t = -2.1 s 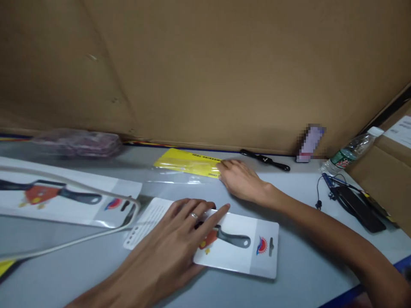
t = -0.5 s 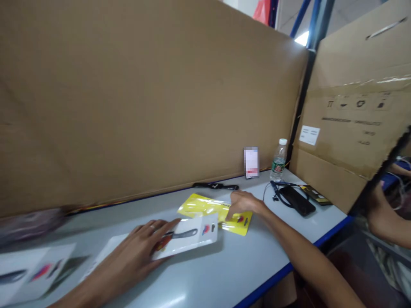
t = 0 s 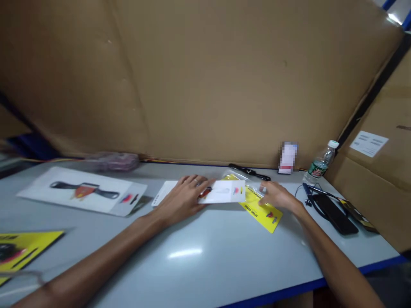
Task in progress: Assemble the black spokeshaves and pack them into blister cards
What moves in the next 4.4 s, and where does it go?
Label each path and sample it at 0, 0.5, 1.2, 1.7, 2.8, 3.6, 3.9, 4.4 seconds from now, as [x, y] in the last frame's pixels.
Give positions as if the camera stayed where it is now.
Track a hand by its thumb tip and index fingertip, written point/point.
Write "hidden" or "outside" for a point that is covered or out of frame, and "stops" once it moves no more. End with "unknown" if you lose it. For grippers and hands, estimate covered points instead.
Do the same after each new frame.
white spokeshave package card: [202, 192] [176, 179] [174, 182] stops
yellow and white backing card: [254, 204] [247, 209] stops
clear plastic blister shell: [248, 182] [246, 159] [206, 190] [209, 194] [219, 187] [218, 187] [216, 185] [206, 189]
black spokeshave: [250, 172] [250, 172] [250, 172] [256, 180] [224, 182] [216, 186] [216, 185] [204, 184]
left hand: [208, 198]/[217, 181] [212, 187]/[214, 170] [204, 191]/[203, 189] [205, 194]/[210, 190] [213, 177]/[220, 171] [203, 174]/[224, 177] [201, 176]/[224, 177] [188, 169]/[207, 171]
right hand: [261, 204]/[260, 194] [257, 181]/[262, 177] [260, 179]/[261, 175] [260, 183]/[265, 184] [232, 194]/[231, 196] [223, 208]/[220, 188] [221, 208]/[226, 197] [255, 185]/[257, 186]

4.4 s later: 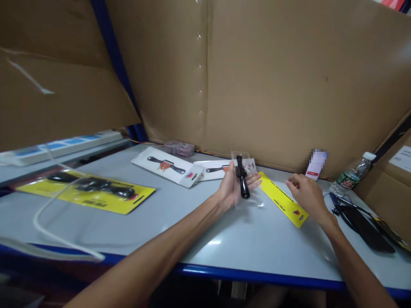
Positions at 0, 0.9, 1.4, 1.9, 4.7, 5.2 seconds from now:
yellow and white backing card: [281, 199] [277, 191] [266, 233] [286, 195] [259, 204] [255, 205]
clear plastic blister shell: [244, 179] [223, 161] [210, 157] stops
black spokeshave: [242, 175] [218, 159] [206, 156] stops
left hand: [232, 161]/[247, 165] [205, 147]/[224, 145] [191, 147]/[212, 146] [189, 147]/[210, 145] [191, 147]/[210, 145] [187, 148]/[207, 144]
right hand: [285, 183]/[286, 185] [275, 188]/[270, 189] [261, 224]/[251, 215] [286, 194]/[274, 183] [253, 213]/[257, 189] [250, 211]/[254, 188]

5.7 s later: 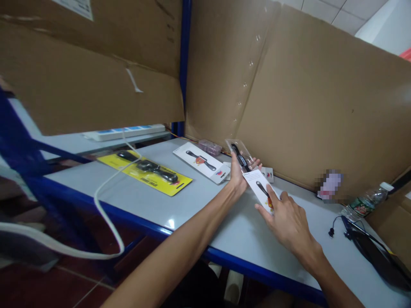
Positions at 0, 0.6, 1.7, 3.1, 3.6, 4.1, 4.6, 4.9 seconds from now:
yellow and white backing card: [267, 198] [273, 208] [277, 223] [298, 225] stops
clear plastic blister shell: [241, 158] [241, 162] [239, 160] [259, 172] [264, 179] stops
black spokeshave: [241, 159] [240, 161] [239, 160] [256, 170] [262, 175] stops
left hand: [233, 152]/[247, 153] [228, 153]/[244, 151] [224, 150]/[242, 149] [247, 154]/[263, 157] [252, 163]/[269, 163] [253, 162]/[268, 162] [253, 164]/[268, 164] [252, 165]/[266, 165]
right hand: [260, 204]/[269, 186] [266, 216]/[268, 192] [269, 231]/[273, 205] [275, 201]/[266, 205] [269, 206]/[272, 213] [271, 211]/[274, 212] [270, 211]/[275, 210] [270, 211]/[272, 207]

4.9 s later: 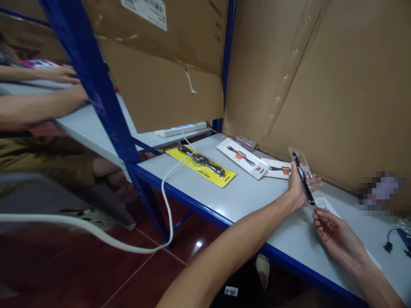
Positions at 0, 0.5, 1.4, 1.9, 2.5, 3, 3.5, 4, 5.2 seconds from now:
yellow and white backing card: [340, 222] [340, 222] [340, 222] [340, 222] [340, 222] [340, 222] [347, 235] [389, 269] [342, 285]
clear plastic blister shell: [304, 177] [301, 173] [298, 173] [297, 174] [295, 171] [294, 168] [296, 169] [295, 167] [297, 170]
black spokeshave: [302, 175] [299, 172] [298, 171] [297, 172] [295, 170] stops
left hand: [292, 163]/[307, 164] [291, 159]/[306, 160] [287, 156]/[307, 162] [287, 156]/[306, 161] [284, 156]/[303, 164] [283, 155]/[303, 162] [283, 155]/[302, 161] [281, 155]/[299, 156] [286, 155]/[303, 157]
right hand: [316, 214]/[318, 209] [351, 255]/[348, 256] outside [369, 269]/[375, 253] outside outside [366, 269]/[373, 255] [405, 302]/[383, 278] outside/[340, 293]

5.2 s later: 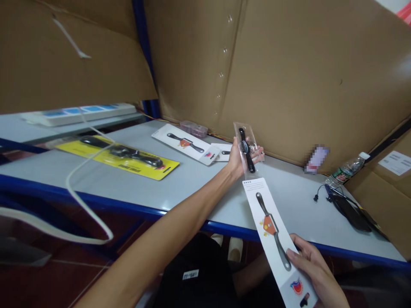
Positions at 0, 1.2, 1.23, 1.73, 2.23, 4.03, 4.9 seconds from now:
yellow and white backing card: [272, 233] [269, 231] [268, 230] [269, 229] [271, 229] hidden [269, 221]

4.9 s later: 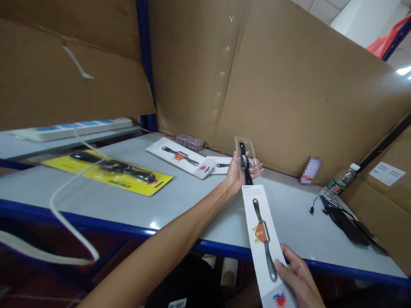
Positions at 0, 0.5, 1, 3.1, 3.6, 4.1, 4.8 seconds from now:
yellow and white backing card: [264, 237] [261, 225] [259, 214] hidden [252, 187] [249, 170] [251, 173]
clear plastic blister shell: [247, 162] [244, 160] [246, 157] [242, 157] [243, 149] hidden hidden
black spokeshave: [245, 162] [242, 160] [244, 160] [240, 158] [241, 150] hidden hidden
left hand: [235, 151]/[251, 152] [233, 150]/[249, 151] [236, 151]/[251, 155] [231, 153]/[247, 157] [233, 149]/[254, 157] [235, 154]/[255, 158] [238, 157]/[258, 163]

